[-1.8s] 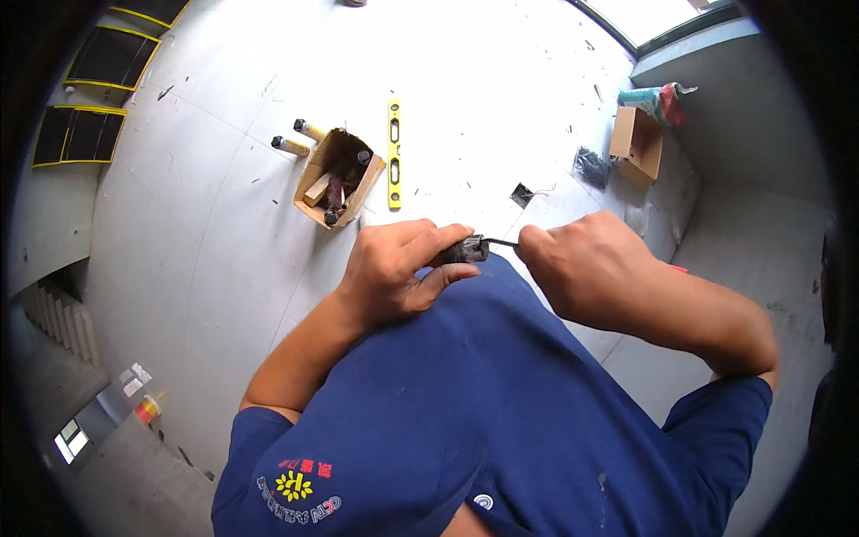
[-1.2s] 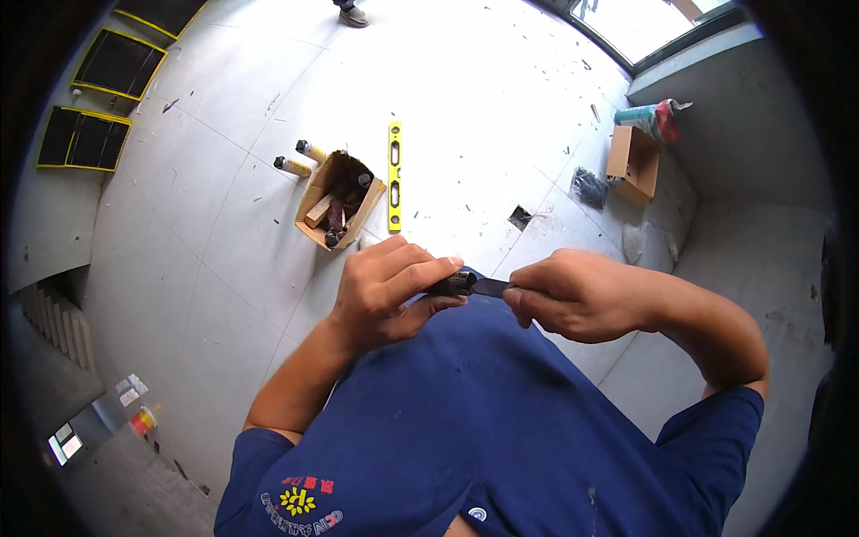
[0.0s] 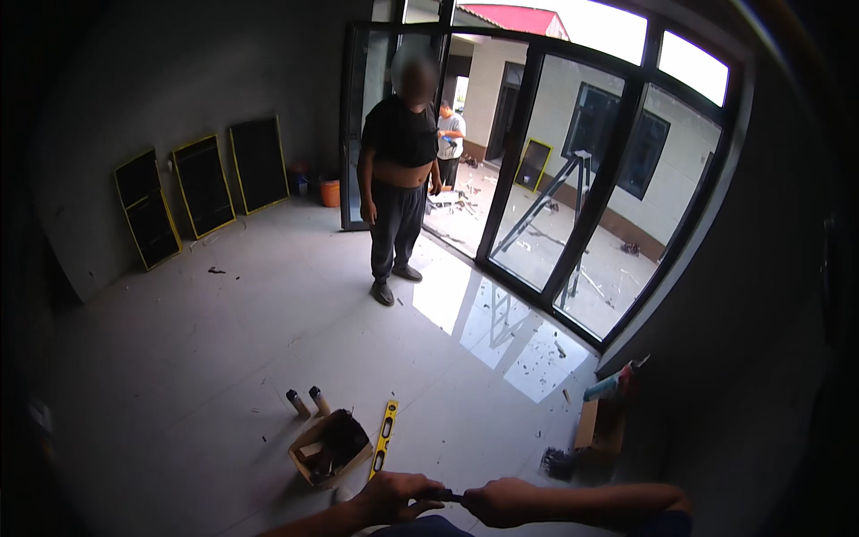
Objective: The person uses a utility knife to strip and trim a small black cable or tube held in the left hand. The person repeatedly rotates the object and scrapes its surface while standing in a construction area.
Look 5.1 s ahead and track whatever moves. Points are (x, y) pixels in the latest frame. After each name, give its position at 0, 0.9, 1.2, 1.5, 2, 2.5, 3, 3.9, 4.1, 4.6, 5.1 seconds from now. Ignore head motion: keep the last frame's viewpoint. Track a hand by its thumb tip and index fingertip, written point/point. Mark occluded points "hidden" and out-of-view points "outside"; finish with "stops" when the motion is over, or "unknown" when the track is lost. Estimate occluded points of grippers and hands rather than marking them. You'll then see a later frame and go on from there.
red and black caulk nozzle tube: (435, 495) (444, 497) (445, 505) (442, 499) (444, 502) (449, 504) (455, 509) (454, 506) (445, 500) (443, 490) (455, 456)
red-handled utility knife: (458, 498) (468, 497) (465, 509) (466, 500) (468, 505) (479, 510) (476, 514) (493, 490) (492, 488) (499, 489) (523, 507)
left hand: (440, 506)/(442, 490) (448, 508)/(447, 491) (448, 512)/(451, 496) (444, 508)/(446, 491) (447, 513)/(449, 494) (451, 516)/(455, 494) (453, 519)/(460, 498) (459, 518)/(459, 498) (456, 513)/(459, 488) (449, 495)/(458, 481) (438, 433)/(459, 448)
right hand: (465, 509)/(470, 508) (479, 506)/(487, 503) (474, 515)/(478, 522) (478, 508)/(487, 508) (490, 513)/(495, 511) (489, 516)/(505, 523) (495, 522)/(502, 522) (498, 498)/(509, 508) (496, 497)/(500, 508) (501, 496)/(498, 504) (521, 508)/(515, 507)

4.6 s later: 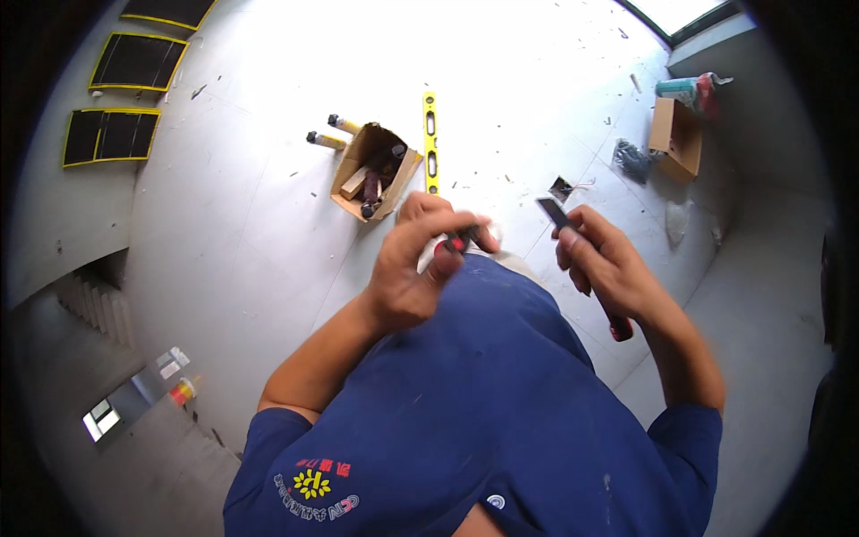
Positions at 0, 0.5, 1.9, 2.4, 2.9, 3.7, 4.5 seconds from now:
red and black caulk nozzle tube: (458, 242) (478, 162) hidden hidden hidden hidden hidden
red-handled utility knife: (560, 219) (593, 241) outside hidden hidden hidden hidden
left hand: (466, 256)/(484, 217) (438, 126)/(482, 147) unknown
right hand: (563, 233)/(559, 244) (591, 246)/(583, 239) outside unknown

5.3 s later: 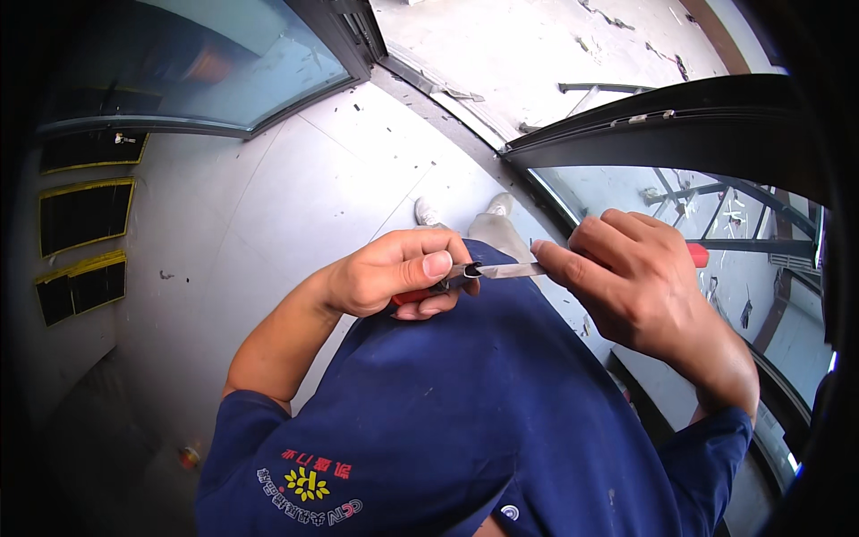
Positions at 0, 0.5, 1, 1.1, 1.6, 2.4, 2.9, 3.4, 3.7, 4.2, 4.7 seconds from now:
red and black caulk nozzle tube: (440, 285) (471, 295) (491, 277) (485, 276) (472, 283) (440, 262) (398, 231) (393, 116) (361, 84) (332, 57) outside
red-handled utility knife: (521, 270) (528, 294) (686, 296) (684, 298) (682, 295) (550, 257) (553, 191) (551, 150) (536, 90) (523, 4) outside
left hand: (445, 256)/(464, 291) (465, 290)/(477, 312) (482, 284)/(491, 287) (476, 275)/(488, 285) (470, 272)/(480, 296) (454, 298)/(459, 254) (406, 261)/(430, 224) (384, 103)/(389, 112) (293, 187)/(290, 206) (346, 50)/(332, 69) outside
right hand: (569, 277)/(552, 250) (578, 316)/(563, 278) (575, 304)/(572, 285) (570, 301)/(570, 282) (555, 286)/(567, 273) (576, 267)/(577, 248) (558, 215)/(587, 207) (538, 155)/(560, 172) (528, 92)/(544, 107) (525, 4)/(531, 18) outside

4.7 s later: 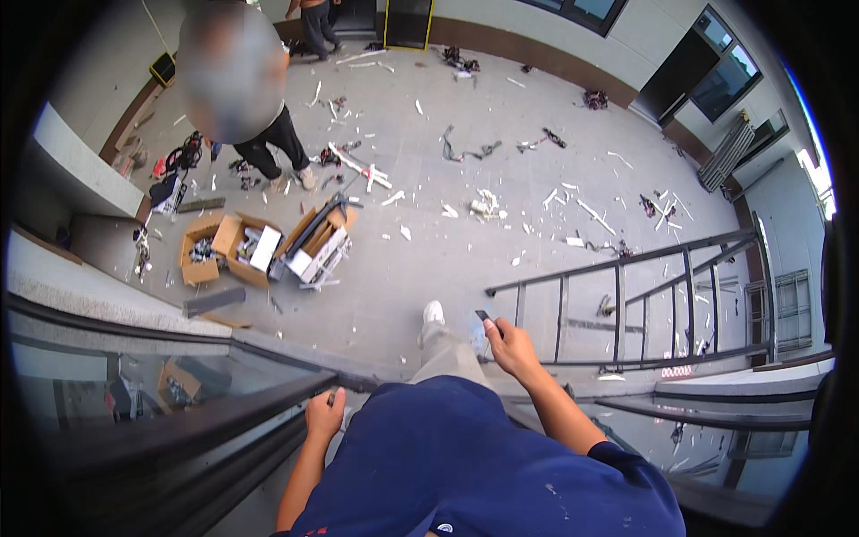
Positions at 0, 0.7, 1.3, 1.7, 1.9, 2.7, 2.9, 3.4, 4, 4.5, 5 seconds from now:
red and black caulk nozzle tube: (331, 399) (399, 218) (498, 121) (536, 128) (548, 110) (576, 70) (571, 62) (554, 44) (550, 38) stops
red-handled utility knife: (486, 320) (542, 240) (586, 215) (597, 172) (602, 145) (595, 85) (584, 68) (564, 43) (553, 36) (550, 29) (548, 28)
left hand: (341, 387)/(334, 403) (412, 217)/(394, 226) (512, 129)/(494, 125) (547, 128)/(533, 134) (543, 108)/(540, 117) (580, 74)/(579, 70) (575, 65)/(574, 62) (559, 47)/(556, 42) (549, 39)/(549, 34) stops
right hand: (485, 322)/(493, 333) (543, 240)/(542, 251) (588, 215)/(582, 224) (597, 172)/(594, 179) (602, 145)/(600, 152) (596, 84)/(595, 89) (585, 68)/(586, 71) (565, 43)/(567, 43) (554, 35)/(555, 35) (551, 29)/(552, 28) (551, 28)/(554, 31)

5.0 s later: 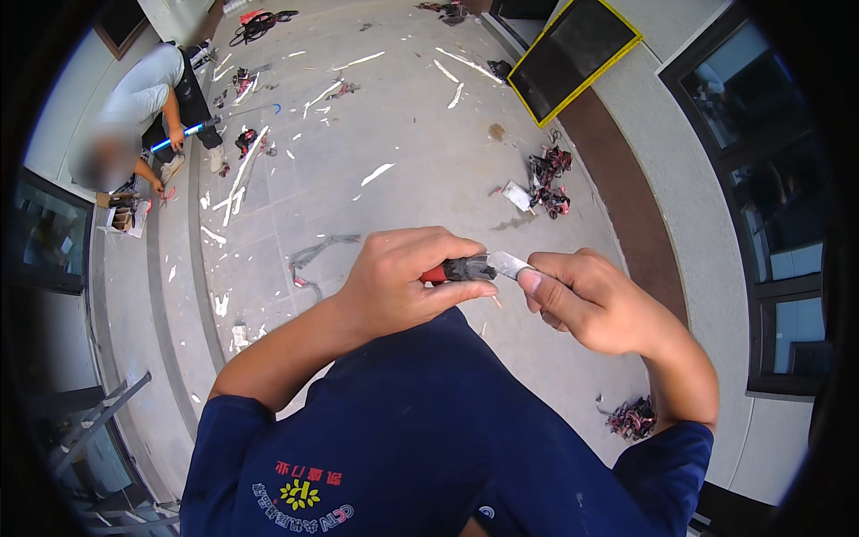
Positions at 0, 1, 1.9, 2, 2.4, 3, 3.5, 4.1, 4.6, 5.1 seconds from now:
red and black caulk nozzle tube: (456, 270) (452, 286) (453, 303) (455, 304) (445, 284) (450, 321) (435, 328) (431, 320) (428, 331) (376, 301)
red-handled utility knife: (514, 267) (488, 288) (491, 299) (490, 300) (486, 279) (480, 314) (470, 324) (463, 317) (450, 331) (510, 272)
left hand: (485, 292)/(474, 253) (460, 312)/(465, 268) (461, 326)/(468, 285) (461, 327)/(467, 287) (460, 311)/(457, 268) (458, 344)/(465, 309) (450, 348)/(455, 311) (446, 340)/(445, 302) (433, 348)/(432, 314) (283, 344)/(271, 342)
right hand: (523, 278)/(545, 309) (496, 298)/(529, 322) (496, 311)/(522, 324) (494, 314)/(521, 320) (491, 292)/(521, 304) (483, 327)/(508, 337) (478, 335)/(507, 355) (475, 333)/(500, 328) (459, 345)/(482, 349) (513, 282)/(525, 297)

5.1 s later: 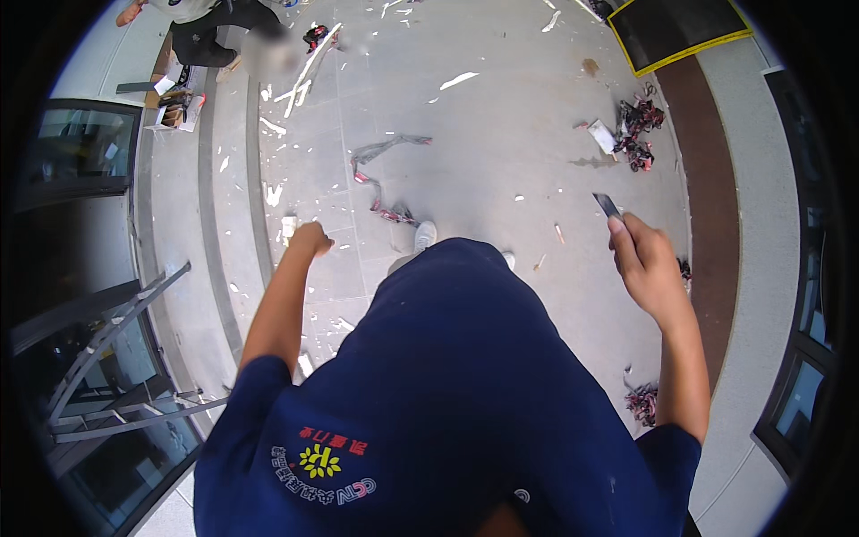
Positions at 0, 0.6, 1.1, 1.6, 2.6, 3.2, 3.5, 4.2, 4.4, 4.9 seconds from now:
red and black caulk nozzle tube: (457, 203) (406, 166) (468, 193) (491, 213) (499, 199) (503, 206) (511, 207) (526, 231) (504, 196) (486, 192)
red-handled utility knife: (611, 211) (585, 218) (542, 228) (540, 244) (680, 319) (584, 241) (565, 249) (686, 312) (579, 231) (607, 249)
left hand: (335, 237)/(322, 234) (418, 180)/(421, 158) (466, 206)/(479, 185) (487, 223)/(504, 204) (508, 215)/(511, 188) (504, 217)/(524, 194) (507, 213)/(529, 193) (514, 229)/(534, 216) (508, 213)/(522, 191) (496, 224)/(522, 168)
right hand: (613, 223)/(619, 245) (588, 232)/(590, 236) (562, 252)/(565, 239) (559, 265)/(578, 264) (600, 234)/(611, 239) (590, 262)/(606, 275) (580, 274)/(599, 280) (584, 277)/(591, 270) (607, 263)/(619, 263) (621, 280)/(635, 292)

